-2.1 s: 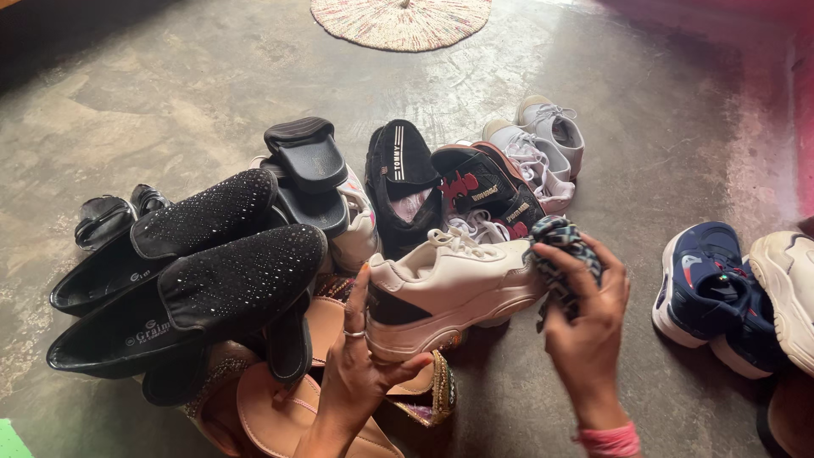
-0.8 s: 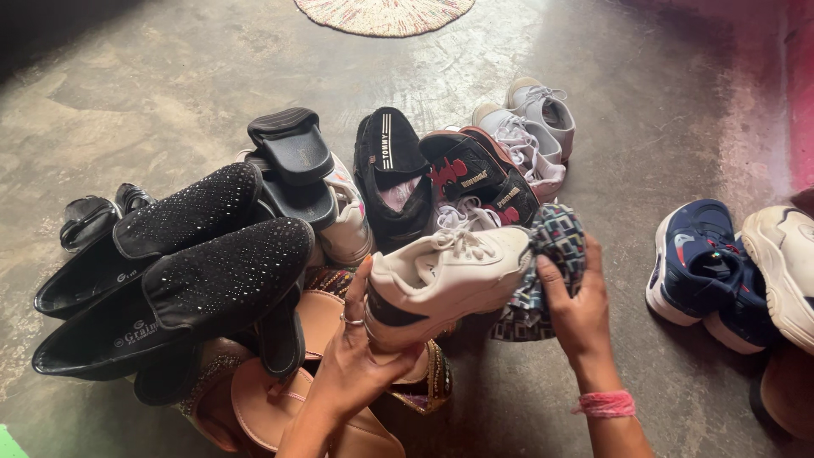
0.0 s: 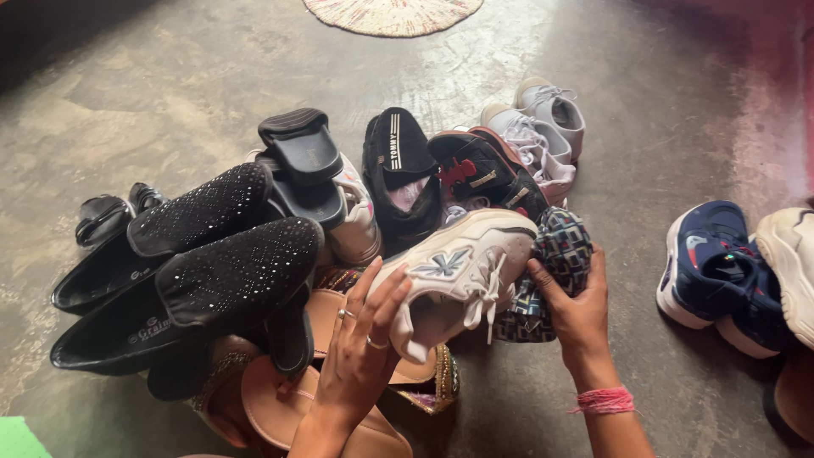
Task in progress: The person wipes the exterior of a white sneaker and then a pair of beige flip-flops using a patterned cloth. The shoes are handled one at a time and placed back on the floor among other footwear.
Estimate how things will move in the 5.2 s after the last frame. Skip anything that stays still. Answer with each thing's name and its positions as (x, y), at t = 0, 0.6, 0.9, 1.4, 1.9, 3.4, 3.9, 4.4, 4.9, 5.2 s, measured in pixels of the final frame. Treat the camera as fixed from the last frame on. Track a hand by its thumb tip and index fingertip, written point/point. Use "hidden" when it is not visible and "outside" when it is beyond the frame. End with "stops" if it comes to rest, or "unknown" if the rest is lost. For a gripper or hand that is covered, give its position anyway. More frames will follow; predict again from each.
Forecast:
white chunky sneaker with black heel patch: (455, 277) (448, 289) (488, 262) (449, 302) (460, 296) (454, 287) (470, 283) (456, 282) (453, 280) (448, 279)
dark patterned cloth: (553, 267) (485, 276) (454, 296) (496, 268) (548, 256) (525, 245) (553, 254) (532, 252) (534, 260) (508, 255)
left hand: (410, 330)/(409, 283) (430, 350)/(439, 320) (431, 356)/(450, 336) (439, 359)/(456, 330) (435, 353)/(452, 323) (422, 342)/(439, 308) (420, 337)/(441, 307) (424, 343)/(423, 293) (441, 354)/(405, 279) (442, 350)/(397, 275)
right hand: (533, 264)/(559, 238) (462, 312)/(470, 267) (447, 330)/(434, 283) (485, 294)/(481, 248) (530, 261)/(548, 230) (503, 268)/(513, 231) (545, 249)/(559, 231) (526, 270)/(539, 239) (524, 273)/(529, 237) (519, 289)/(512, 249)

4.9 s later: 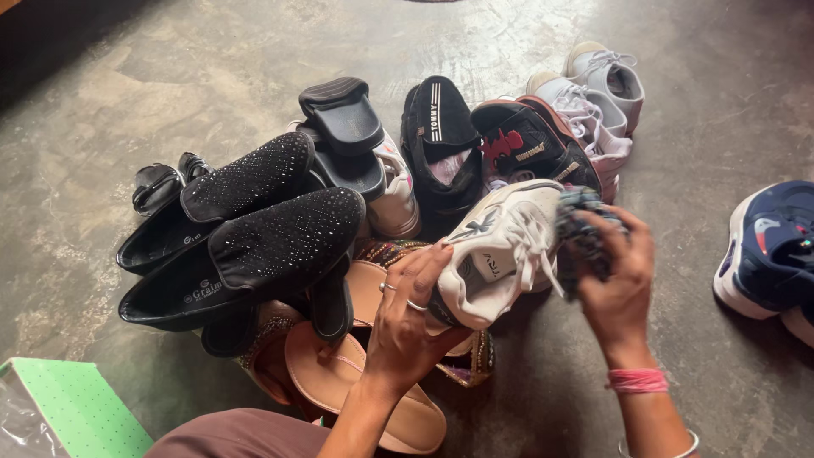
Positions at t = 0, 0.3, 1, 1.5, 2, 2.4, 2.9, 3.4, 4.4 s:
white chunky sneaker with black heel patch: (499, 252) (493, 251) (483, 315) (478, 244) (445, 278) (503, 312) (467, 275) (484, 276) (425, 283)
dark patterned cloth: (585, 235) (557, 230) (644, 228) (488, 259) (499, 281) (710, 252) (435, 296) (433, 299) (482, 276)
left hand: (482, 326)/(448, 249) (483, 323)/(441, 244) (490, 306)/(460, 308) (426, 240)/(450, 234) (415, 247)/(472, 262) (470, 280)/(491, 273) (430, 266)/(439, 254) (418, 249)/(422, 271) (391, 225)/(399, 240)
right hand: (573, 250)/(582, 211) (567, 266)/(562, 223) (695, 217)/(677, 193) (477, 320)/(471, 272) (472, 310)/(489, 256) (734, 252)/(739, 219) (425, 339)/(440, 277) (411, 344)/(427, 300) (465, 297)/(487, 264)

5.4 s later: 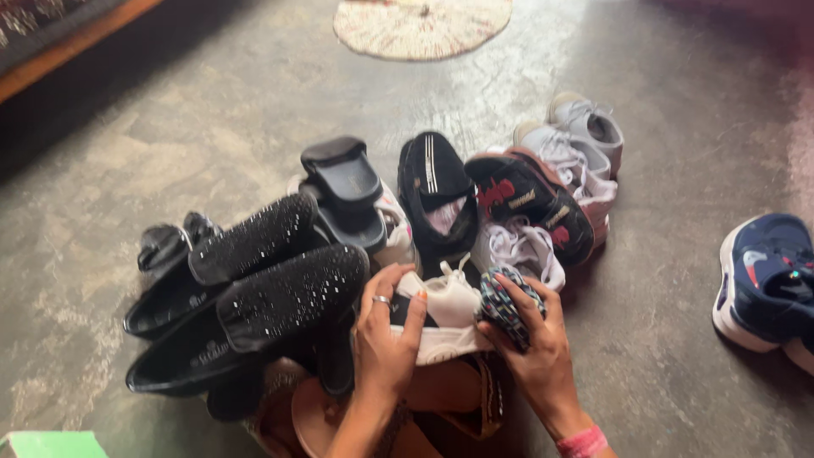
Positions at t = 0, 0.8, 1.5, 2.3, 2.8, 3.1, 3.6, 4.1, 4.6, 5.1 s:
white chunky sneaker with black heel patch: (443, 316) (447, 315) (438, 317) (448, 303) (471, 290) (464, 283) (524, 328) (482, 331) (531, 346) (489, 350)
dark patterned cloth: (511, 303) (511, 301) (495, 317) (514, 305) (527, 343) (492, 321) (596, 280) (526, 324) (593, 267) (519, 313)
left hand: (419, 294)/(409, 268) (416, 289)/(405, 264) (417, 293)/(406, 267) (453, 345)/(401, 247) (475, 369)/(495, 309) (473, 363)/(455, 289) (535, 377)/(494, 288) (507, 377)/(492, 281) (524, 397)/(515, 304) (524, 384)/(493, 284)
right hand: (482, 328)/(501, 277) (501, 323)/(497, 274) (483, 339)/(485, 291) (507, 322)/(512, 274) (490, 374)/(524, 316) (468, 368)/(500, 291) (574, 297)/(602, 248) (491, 341)/(525, 281) (564, 275)/(596, 253) (499, 330)/(529, 288)

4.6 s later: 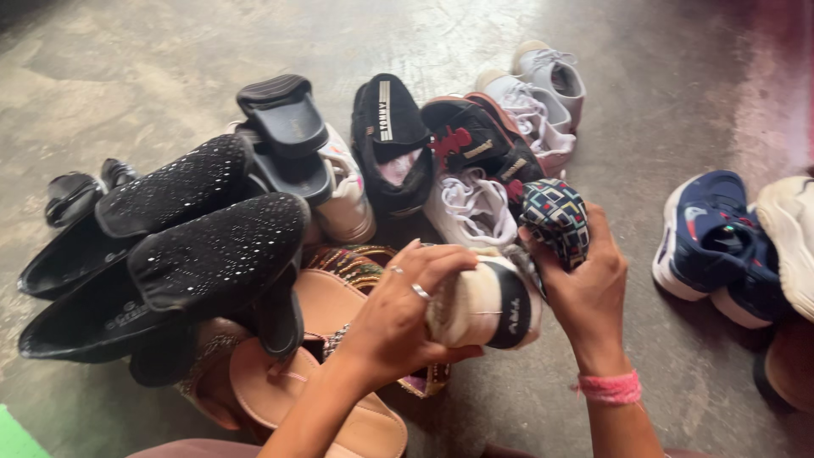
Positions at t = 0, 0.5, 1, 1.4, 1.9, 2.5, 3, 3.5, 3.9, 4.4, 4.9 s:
white chunky sneaker with black heel patch: (486, 302) (410, 313) (403, 265) (384, 238) (389, 240) (354, 257) (363, 266) (385, 302) (378, 303) (414, 270) (772, 289)
dark patterned cloth: (555, 223) (474, 267) (479, 270) (474, 265) (501, 286) (599, 222) (449, 288) (449, 263) (447, 266) (473, 332) (734, 336)
left hand: (477, 353)/(471, 258) (478, 340)/(449, 237) (440, 317)/(414, 222) (412, 283)/(355, 206) (435, 291)/(380, 213) (379, 309)/(363, 211) (388, 270)/(341, 223) (362, 322)/(393, 276) (363, 322)/(391, 260) (401, 313)/(410, 222) (410, 301)/(410, 273)
right hand: (524, 231)/(558, 209) (454, 286)/(485, 240) (474, 291)/(480, 253) (472, 291)/(481, 244) (491, 290)/(501, 239) (571, 248)/(670, 204) (463, 310)/(457, 259) (473, 297)/(449, 243) (463, 299)/(446, 244) (497, 333)/(469, 257) (720, 355)/(714, 285)

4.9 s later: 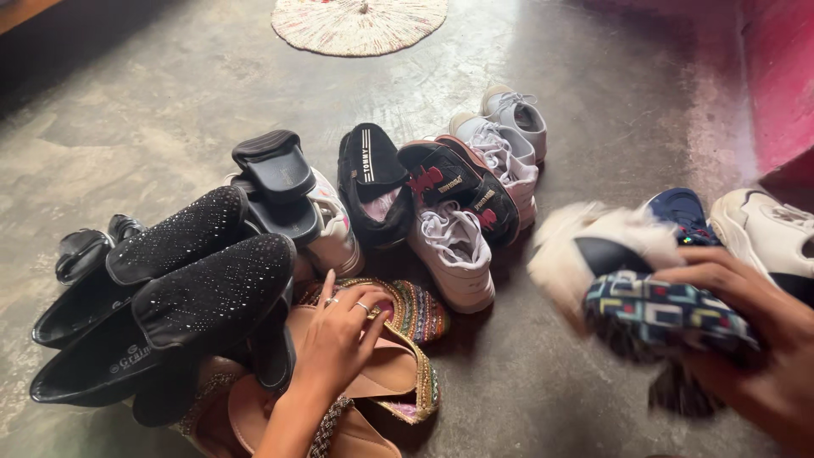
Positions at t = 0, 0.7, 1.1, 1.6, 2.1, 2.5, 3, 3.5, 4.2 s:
white chunky sneaker with black heel patch: (600, 265) (740, 228) (733, 221) (726, 214) (714, 218) (713, 211) (675, 237) stops
dark patterned cloth: (668, 324) (764, 297) (743, 289) (721, 280) (740, 283) (735, 275) (663, 269) (553, 286) (544, 290)
beige flip-flop with braided strap: (360, 359) (360, 359) (360, 359) (360, 359) (360, 359) (360, 359) (360, 359) (360, 359) (345, 341)
left hand: (390, 317)/(388, 291) (395, 322)/(396, 297) (395, 321)/(396, 300) (393, 324)/(395, 303) (390, 323)/(392, 303) (392, 326)/(392, 304) (396, 328)/(392, 307) (379, 316)/(377, 300) (366, 339)/(375, 304)
right hand: (660, 343)/(646, 280) (764, 325)/(745, 285) unknown

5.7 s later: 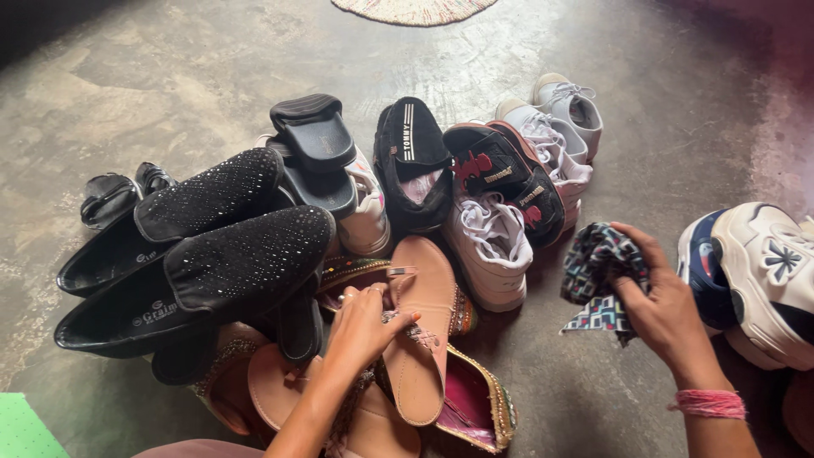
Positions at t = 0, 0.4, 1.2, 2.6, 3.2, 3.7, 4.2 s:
dark patterned cloth: (603, 276) (634, 260) (576, 259) (548, 241) (547, 234) (557, 241) (549, 249)
beige flip-flop with braided strap: (418, 328) (436, 326) (488, 316) (486, 297) (482, 296) (489, 298) (491, 297)
left hand: (412, 317)/(386, 300) (440, 327)/(420, 281) (461, 339)/(463, 273) (455, 323)/(453, 272) (487, 337)/(502, 295) (488, 344)/(508, 303) (469, 322)/(505, 298)
right hand: (619, 278)/(621, 224) (642, 261)/(665, 213) (576, 285)/(566, 238) (523, 261)/(529, 228) (523, 259)/(525, 224) (534, 257)/(530, 225) (537, 273)/(529, 243)

